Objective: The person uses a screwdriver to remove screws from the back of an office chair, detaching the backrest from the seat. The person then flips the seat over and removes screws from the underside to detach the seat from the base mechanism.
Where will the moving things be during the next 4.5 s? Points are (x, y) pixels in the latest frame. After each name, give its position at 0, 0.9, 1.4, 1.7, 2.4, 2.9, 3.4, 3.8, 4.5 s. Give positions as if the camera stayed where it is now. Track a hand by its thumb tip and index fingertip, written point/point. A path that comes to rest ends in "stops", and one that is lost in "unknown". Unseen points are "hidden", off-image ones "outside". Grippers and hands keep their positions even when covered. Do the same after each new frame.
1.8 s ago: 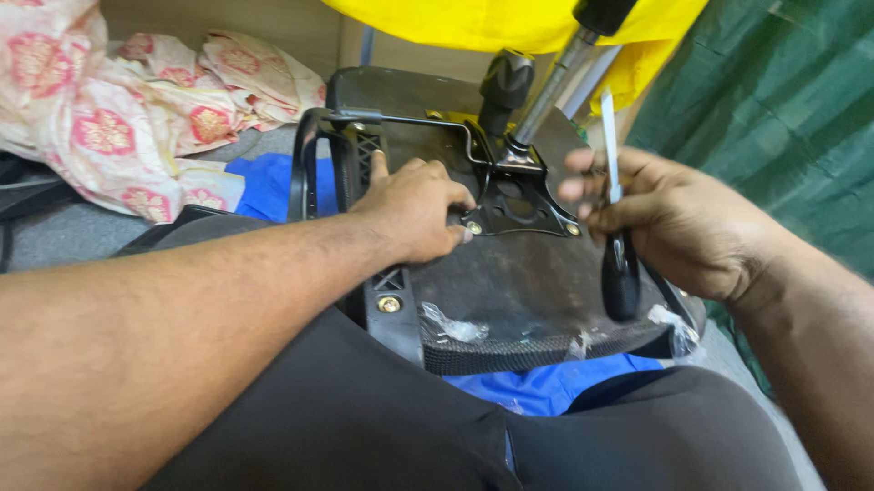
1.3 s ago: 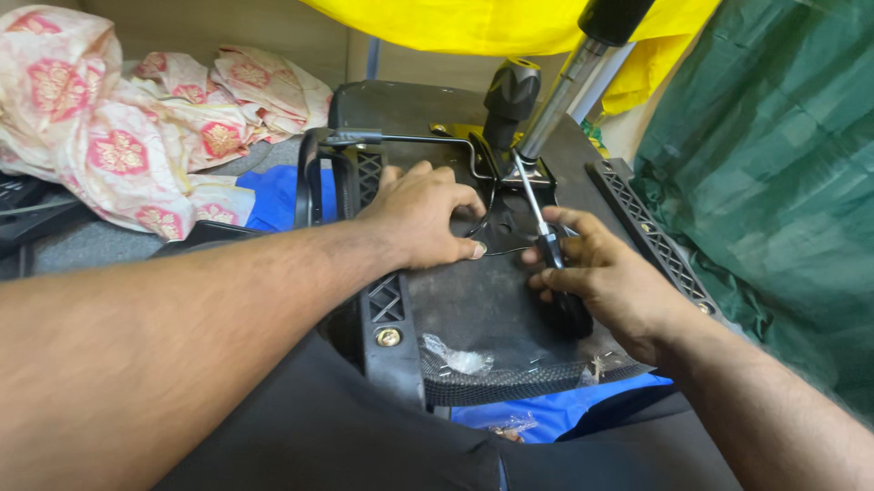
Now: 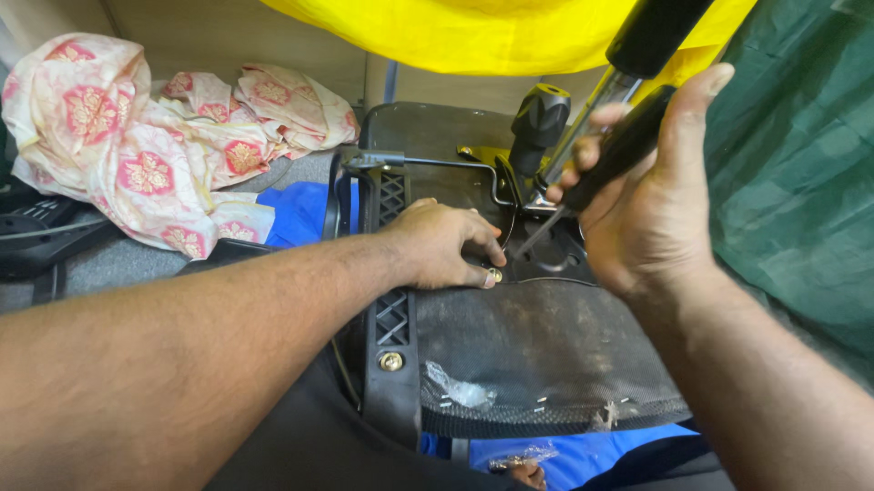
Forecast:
black-handled screwdriver: (601, 170) (560, 168) (574, 180) (563, 175) (580, 179) (561, 171) (565, 171) (528, 174) (550, 164)
right hand: (717, 75)/(606, 118) (620, 63)/(562, 120) (662, 66)/(587, 115) (631, 67)/(584, 116) (648, 70)/(601, 120) (624, 56)/(576, 97) (641, 58)/(584, 109) (576, 60)/(539, 99) (621, 56)/(569, 95)

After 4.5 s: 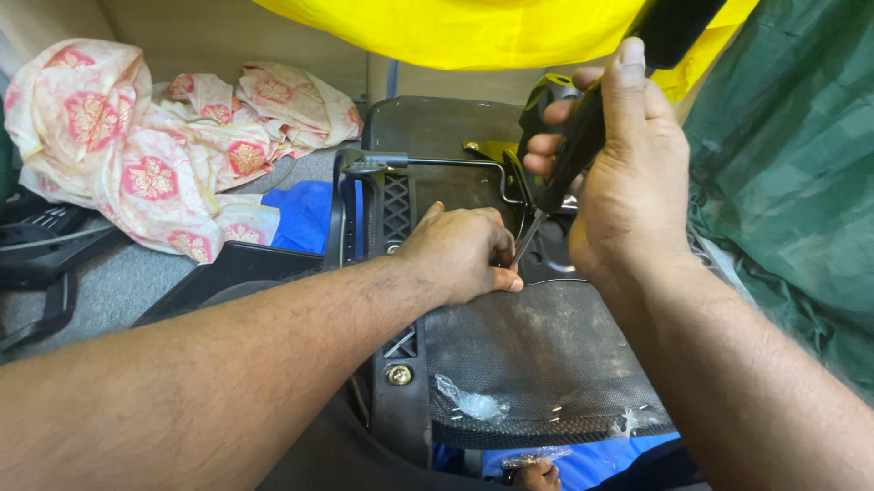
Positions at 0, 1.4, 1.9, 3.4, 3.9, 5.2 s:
black-handled screwdriver: (568, 164) (567, 168) (576, 165) (574, 158) (575, 158) (588, 157)
right hand: (646, 43)/(587, 86) (661, 77)/(577, 99) (635, 88)/(580, 107) (635, 108)/(568, 121) (614, 124)/(563, 133) (569, 175)/(568, 164)

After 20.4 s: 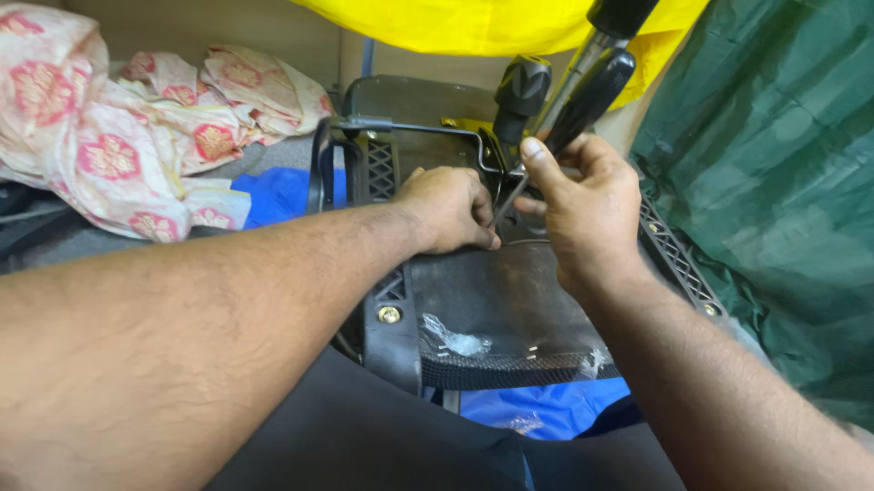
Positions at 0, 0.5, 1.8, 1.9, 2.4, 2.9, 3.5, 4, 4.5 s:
black-handled screwdriver: (560, 136) (560, 143) (553, 133) (547, 140) (543, 138) (539, 131) stops
left hand: (495, 252)/(478, 234) (495, 253)/(478, 234) (493, 257)/(476, 237) (493, 257)/(477, 237) (492, 255)/(475, 234) (492, 253)/(477, 235) (488, 250)/(474, 233) (486, 245)/(474, 228) (466, 239)/(459, 215)
right hand: (527, 147)/(531, 149) (528, 149)/(532, 149) (528, 141)/(532, 147) (525, 140)/(532, 150) (518, 141)/(530, 141) (515, 141)/(519, 137) (506, 141)/(510, 138) (507, 136)/(513, 132) (516, 139)/(521, 124)

